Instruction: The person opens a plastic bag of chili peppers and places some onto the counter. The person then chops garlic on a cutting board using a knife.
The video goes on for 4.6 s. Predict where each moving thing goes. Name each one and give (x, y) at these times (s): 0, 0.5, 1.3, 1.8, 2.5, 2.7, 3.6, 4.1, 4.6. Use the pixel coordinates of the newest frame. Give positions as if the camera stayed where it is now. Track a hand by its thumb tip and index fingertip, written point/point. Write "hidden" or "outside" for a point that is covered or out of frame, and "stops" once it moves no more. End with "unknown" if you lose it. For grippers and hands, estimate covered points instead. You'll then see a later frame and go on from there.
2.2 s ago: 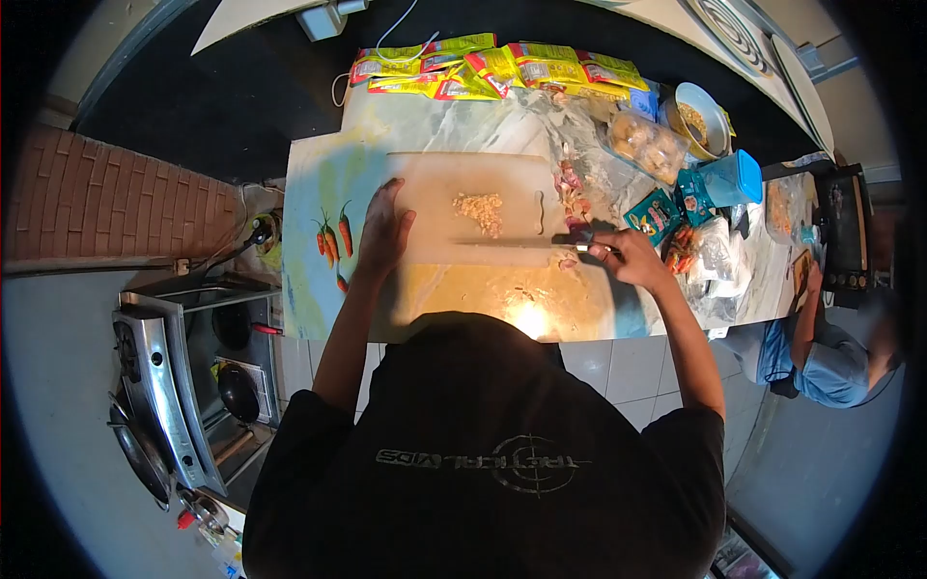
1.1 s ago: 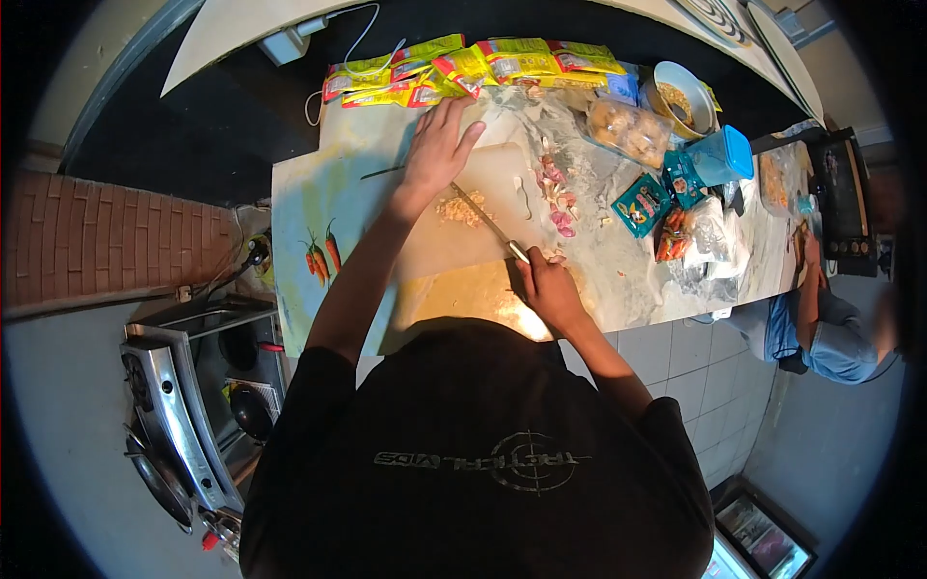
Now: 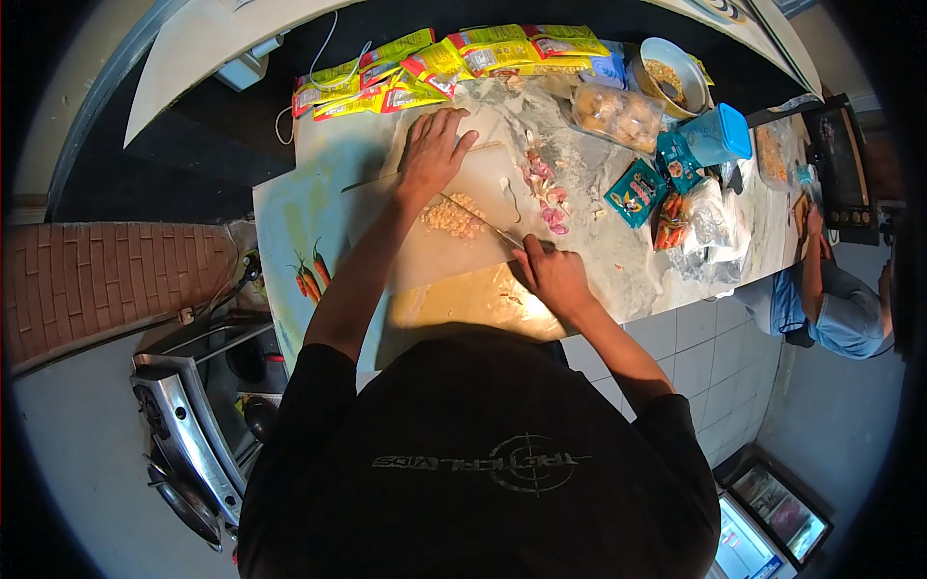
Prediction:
kitchen knife: (490, 226) (492, 221) (492, 213) (487, 216) (488, 218) (486, 216) (488, 211) (487, 218) (491, 207)
right hand: (517, 249)/(532, 245) (518, 245)/(533, 239) (520, 233)/(533, 224) (513, 239)/(528, 233) (513, 240)/(526, 231) (514, 236)/(528, 229) (516, 231)/(532, 226) (513, 238)/(526, 228) (519, 221)/(532, 211)

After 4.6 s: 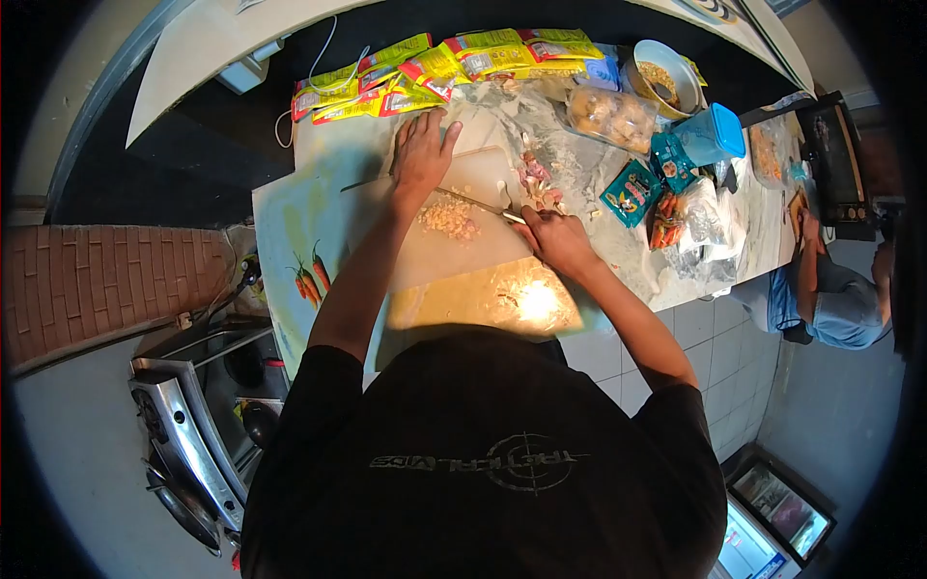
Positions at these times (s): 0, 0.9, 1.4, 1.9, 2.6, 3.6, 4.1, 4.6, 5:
kitchen knife: (488, 208) (486, 187) (482, 217) (464, 234) (456, 233) (458, 228) (465, 214) (470, 199) (472, 190)
left hand: (451, 120)/(440, 108) (442, 115)/(428, 106) (449, 116)/(441, 105) (455, 132)/(450, 118) (458, 126)/(456, 116) (441, 126)/(436, 113) (429, 123)/(423, 115) (424, 119)/(416, 116) (421, 118)/(413, 118)
right hand: (516, 222)/(528, 212) (517, 196)/(526, 181) (498, 234)/(515, 227) (483, 263)/(498, 256) (469, 261)/(485, 260) (477, 251)/(487, 238) (491, 229)/(503, 216) (499, 207)/(511, 199) (501, 196)/(511, 186)

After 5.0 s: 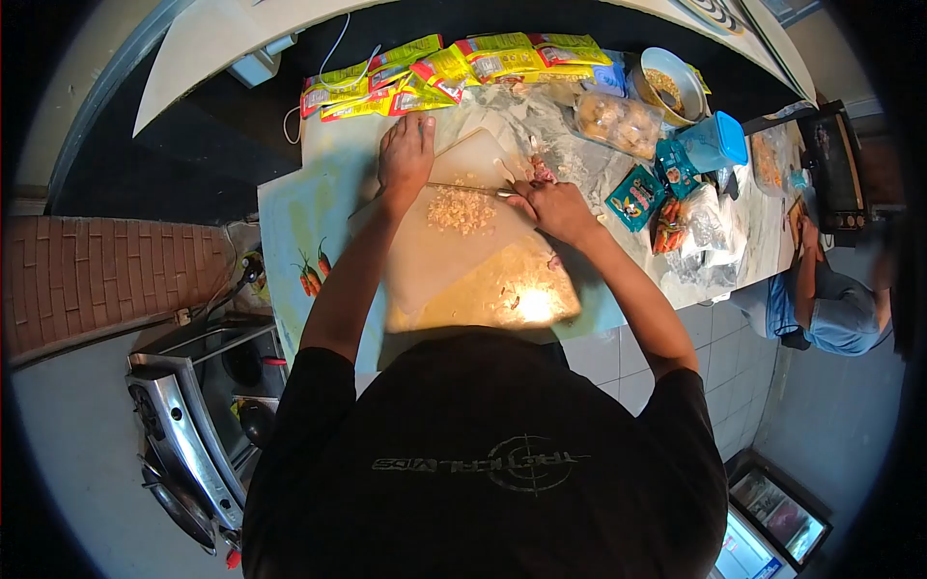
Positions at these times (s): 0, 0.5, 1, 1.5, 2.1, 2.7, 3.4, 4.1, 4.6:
kitchen knife: (481, 191) (483, 203) (485, 194) (476, 218) (470, 229) (474, 222) (482, 252) (508, 254) (538, 268)
left hand: (432, 118)/(423, 118) (436, 117)/(427, 114) (433, 115)/(425, 114) (441, 119)/(433, 113) (452, 126)/(444, 113) (451, 128)/(442, 118) (494, 234)/(453, 173) (478, 211)/(439, 156) (448, 183)/(426, 147)
right hand: (509, 197)/(519, 188) (505, 216)/(516, 206) (509, 200)/(519, 180) (499, 234)/(516, 228) (486, 250)/(506, 245) (494, 241)/(508, 231) (507, 277)/(514, 266) (544, 296)/(546, 284) (572, 315)/(585, 303)

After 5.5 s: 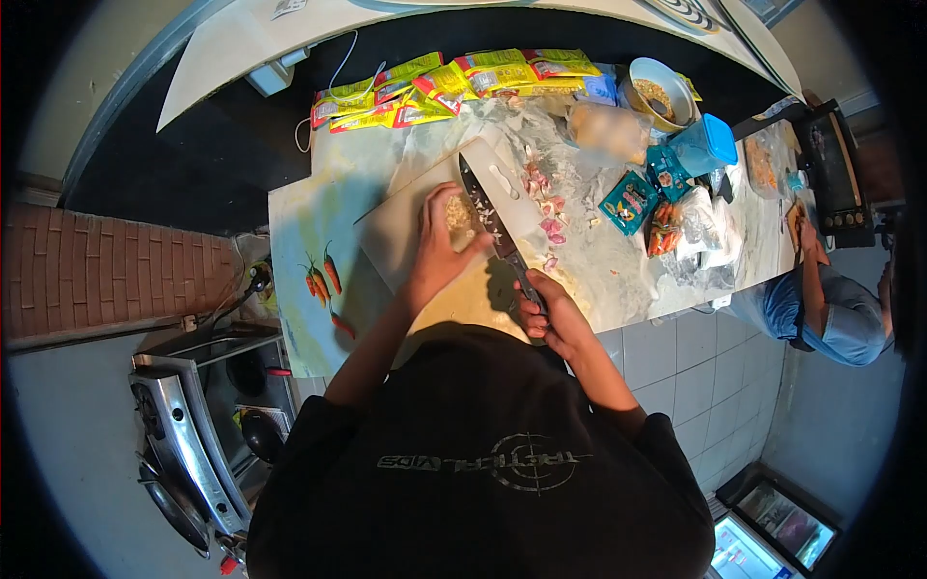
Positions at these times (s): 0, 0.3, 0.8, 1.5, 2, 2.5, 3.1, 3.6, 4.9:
kitchen knife: (501, 240) (496, 243) (500, 252) (514, 262) (517, 255) (515, 253) (470, 268) (462, 268) (470, 261)
left hand: (486, 229)/(459, 186) (501, 241)/(463, 186) (479, 210)/(449, 164) (455, 177)/(437, 148) (440, 191)/(441, 187) (400, 179)/(430, 171) (396, 233)/(394, 236) (408, 246)/(394, 236) (338, 309)/(328, 301)
right hand: (530, 269)/(520, 283) (521, 270)/(511, 287) (528, 279)/(519, 299) (547, 294)/(538, 312) (543, 292)/(535, 310) (539, 292)/(534, 308) (507, 301)/(507, 303) (498, 299)/(500, 298) (494, 290)/(500, 294)

